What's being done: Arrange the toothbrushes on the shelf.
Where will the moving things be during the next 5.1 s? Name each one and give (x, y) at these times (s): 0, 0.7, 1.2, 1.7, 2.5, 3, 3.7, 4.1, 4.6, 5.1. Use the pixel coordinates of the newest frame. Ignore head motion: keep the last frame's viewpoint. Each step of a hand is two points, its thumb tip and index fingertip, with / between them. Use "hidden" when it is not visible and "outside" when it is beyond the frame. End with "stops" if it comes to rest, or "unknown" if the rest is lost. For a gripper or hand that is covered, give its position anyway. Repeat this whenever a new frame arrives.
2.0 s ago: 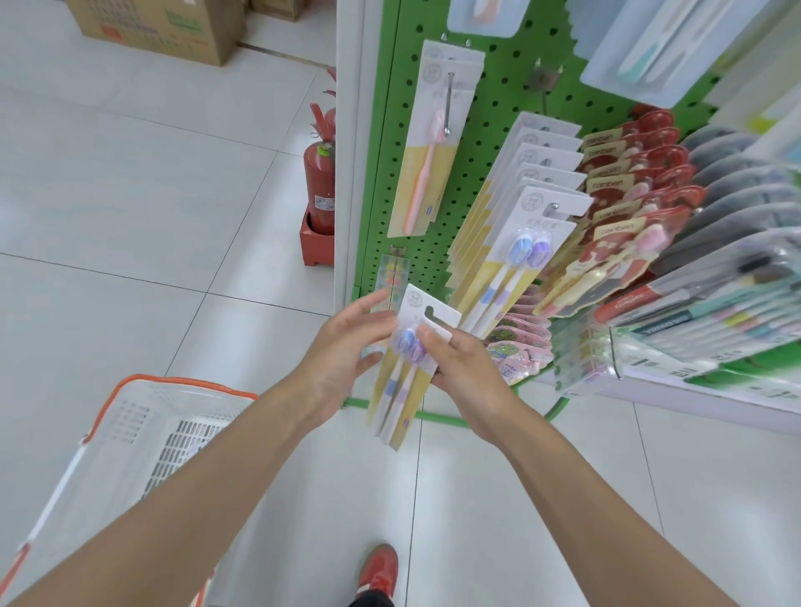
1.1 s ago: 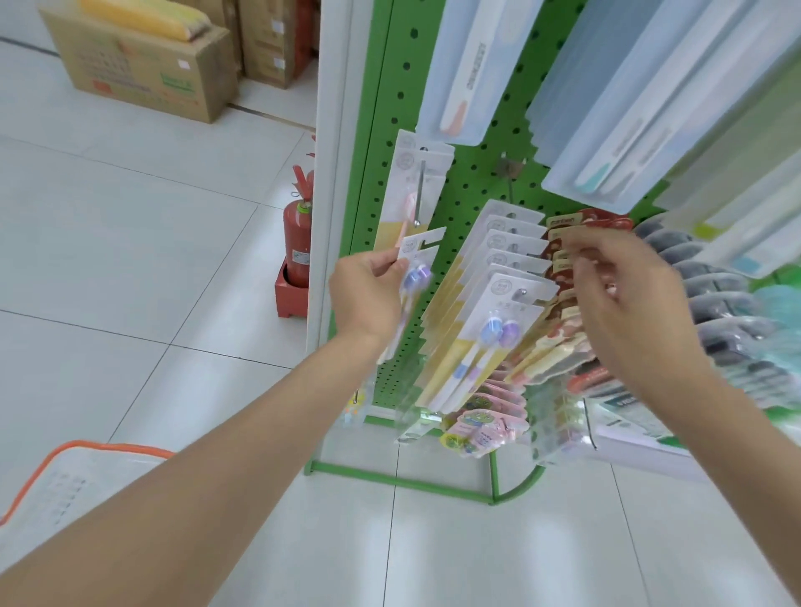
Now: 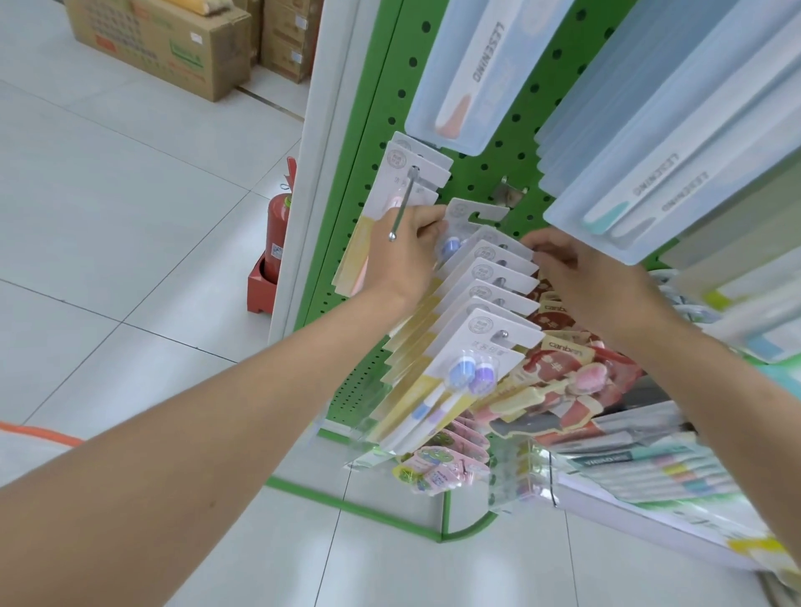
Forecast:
yellow-white twin toothbrush pack: (448, 257) (473, 241) (442, 261) (541, 237) hidden hidden hidden hidden hidden hidden
red hooked pack with pink toothbrush: (553, 398) (553, 398) (553, 398) (553, 398) (583, 407) (572, 405) (584, 430) (607, 568) outside outside
left hand: (429, 231)/(442, 231) (460, 236)/(485, 231) (411, 263)/(426, 265) (467, 372)/(482, 390) (575, 381)/(566, 382) (608, 390)/(603, 397) (581, 422)/(572, 413) (619, 495)/(618, 500) outside outside/(569, 555)
right hand: (532, 247)/(514, 250) (541, 251)/(528, 254) (530, 287)/(518, 270) (574, 463)/(564, 401) (718, 406)/(685, 353) (636, 373)/(621, 372) (663, 373)/(634, 361) (680, 434)/(663, 452) outside outside

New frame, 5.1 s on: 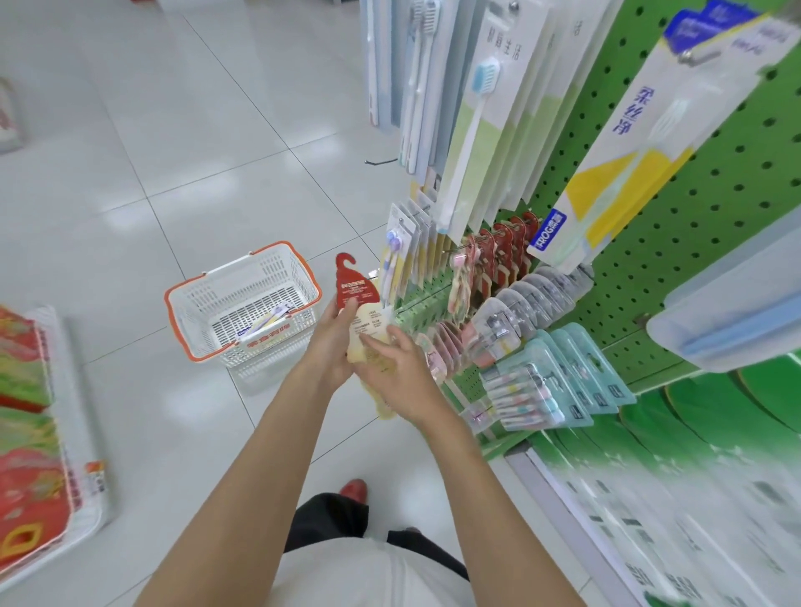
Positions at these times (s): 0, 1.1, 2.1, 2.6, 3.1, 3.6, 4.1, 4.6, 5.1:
red hooked pack with pink toothbrush: (365, 328) (400, 354) (438, 306) (445, 287) (451, 279) (449, 288) stops
red hooked pack with pink toothbrush: hidden hidden hidden hidden hidden hidden (472, 285) (461, 304) (468, 290)
left hand: (356, 300)/(362, 295) (376, 324)/(391, 306) (427, 301)/(445, 255) (440, 257)/(445, 242) (440, 251)/(447, 243) (446, 253)/(444, 247) (446, 255)/(444, 246) (441, 259)/(442, 250) (411, 285)/(414, 279)
right hand: (355, 363)/(361, 331) (385, 325)/(382, 315) (451, 284)/(445, 286) (453, 291)/(449, 284) (476, 284)/(478, 253) (492, 247)/(494, 247) (487, 250)/(486, 260) (470, 276)/(477, 272) (447, 321)/(449, 329)

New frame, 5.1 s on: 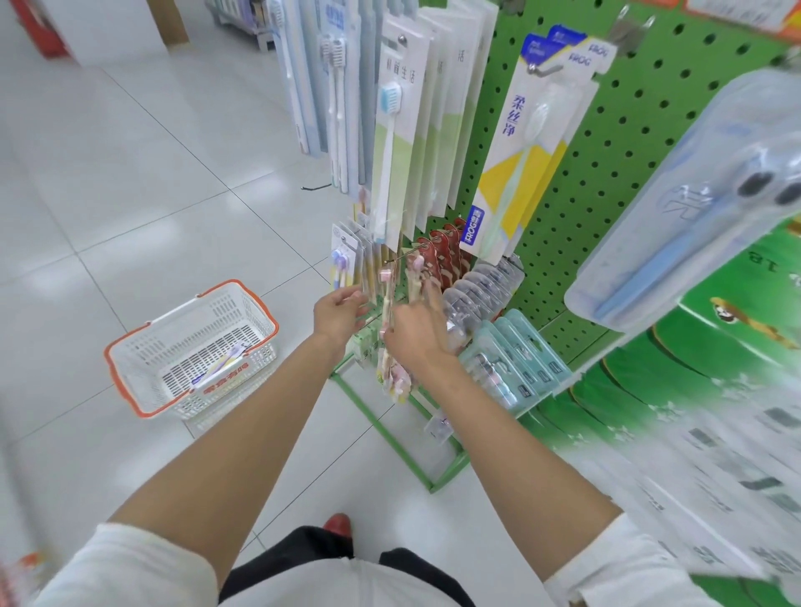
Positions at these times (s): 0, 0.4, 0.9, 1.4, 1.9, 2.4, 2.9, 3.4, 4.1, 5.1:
red hooked pack with pink toothbrush: (412, 294) (376, 356) (364, 374) (358, 360) (340, 330) (339, 352) (351, 370) (393, 355) (409, 312) (399, 298)
left hand: (358, 297)/(361, 292) (360, 316)/(359, 303) (347, 326)/(359, 327) (324, 318)/(331, 321) (319, 298)/(339, 300) (301, 317)/(323, 312) (326, 331)/(344, 319) (386, 351)/(402, 332) (386, 262)/(388, 255) (382, 270)/(385, 265)
right hand: (397, 327)/(400, 334) (387, 306)/(379, 298) (383, 319)/(372, 325) (365, 359)/(360, 368) (340, 369)/(341, 333) (363, 385)/(352, 372) (368, 334)/(365, 335) (411, 307)/(406, 311) (421, 267)/(421, 254) (403, 264)/(394, 243)

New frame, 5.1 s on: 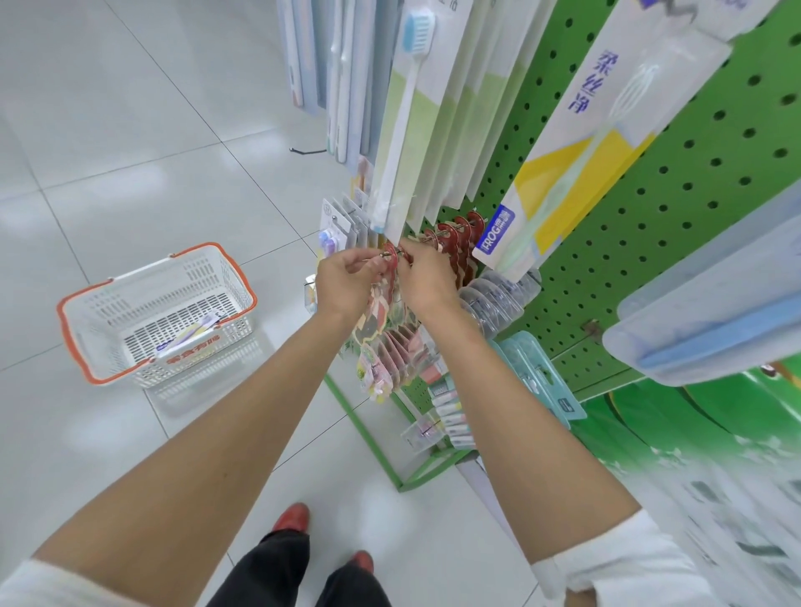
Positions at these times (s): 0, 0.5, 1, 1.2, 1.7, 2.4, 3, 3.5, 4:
red hooked pack with pink toothbrush: hidden hidden hidden (417, 289) (403, 311) (387, 326) (356, 371) (355, 385) (345, 382)
left hand: (377, 262)/(381, 257) (372, 263)/(378, 257) (382, 264)/(381, 256) (382, 265)/(381, 257) (378, 275)/(377, 262) (356, 301)/(365, 290) (347, 318)/(355, 316) (344, 322)/(352, 325) (333, 338)/(333, 329)
right hand: (403, 258)/(395, 231) (438, 248)/(441, 237) (442, 241)/(440, 234) (441, 240)/(443, 230) (419, 266)/(427, 274) (407, 303)/(407, 302) (408, 320)/(399, 306) (387, 343)/(379, 370) (364, 374)/(354, 383)

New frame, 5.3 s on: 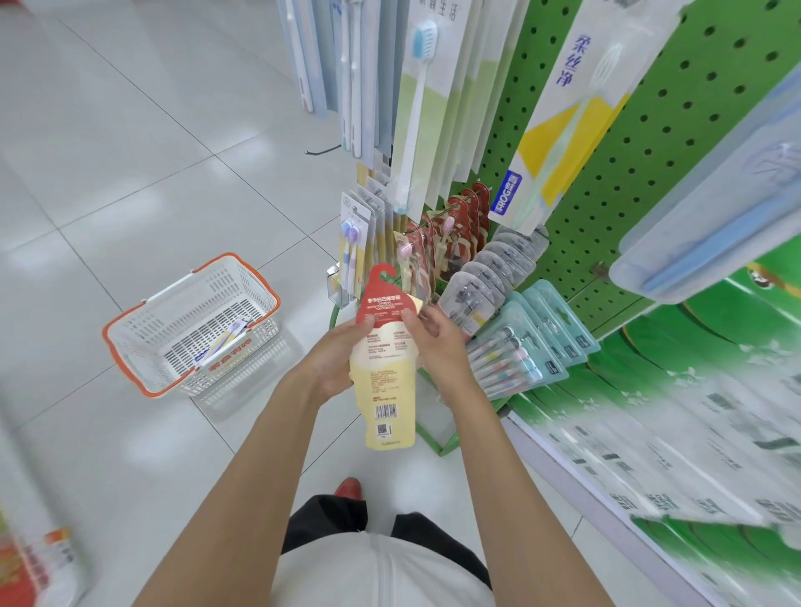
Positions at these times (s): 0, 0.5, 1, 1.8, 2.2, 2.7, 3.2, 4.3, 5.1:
red hooked pack with pink toothbrush: (386, 363) (417, 315) (429, 301) (433, 268) hidden hidden hidden hidden hidden
red hooked pack with pink toothbrush: hidden hidden hidden hidden hidden hidden hidden (447, 257) (415, 309)
left hand: (376, 322)/(390, 326) (416, 334)/(417, 285) (381, 291)/(392, 272) (396, 241)/(393, 239) (413, 238)/(409, 229) (410, 239)/(406, 236) (407, 238)/(404, 236) (408, 238)/(404, 238) (397, 255)/(397, 256)
right hand: (402, 315)/(402, 308) (429, 268)/(422, 297) (470, 239)/(464, 244) (458, 220)/(456, 227) (443, 217)/(445, 224) (441, 219)/(436, 214) (474, 212)/(471, 202) (454, 216)/(458, 216) (433, 265)/(432, 257)

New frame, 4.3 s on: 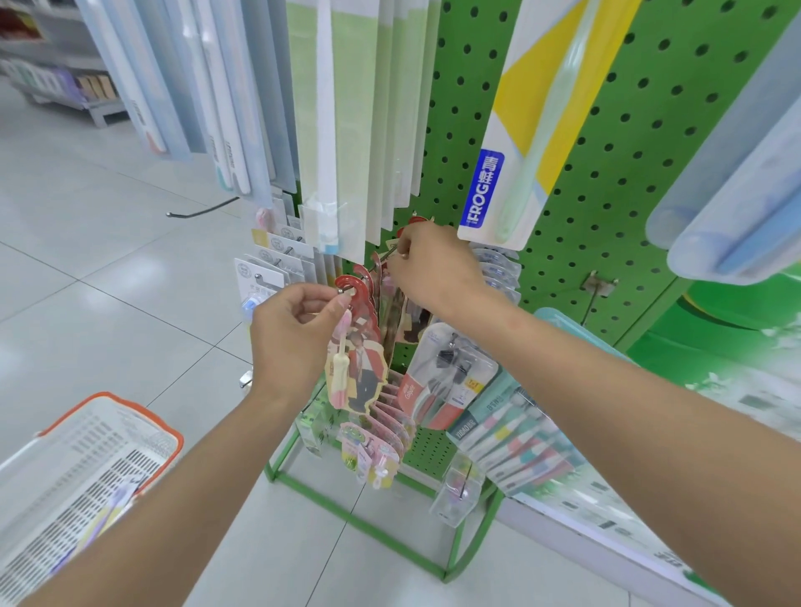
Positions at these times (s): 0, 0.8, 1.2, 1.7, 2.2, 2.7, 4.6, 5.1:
red hooked pack with pink toothbrush: (403, 313) (383, 397) (380, 428) (346, 456) (333, 463) (318, 463) (378, 430) hidden
left hand: (346, 295)/(341, 295) (335, 324)/(335, 324) (352, 359)/(350, 356) (319, 381)/(333, 387) (294, 385)/(312, 396) (271, 391)/(290, 420) (361, 397)/(367, 369) (338, 351)/(340, 338)
right hand: (399, 256)/(404, 257) (395, 323)/(388, 312) (409, 350)/(377, 318) (352, 371)/(357, 402) (332, 435)/(345, 466) (327, 509)/(324, 506) (421, 334)/(424, 389) unknown

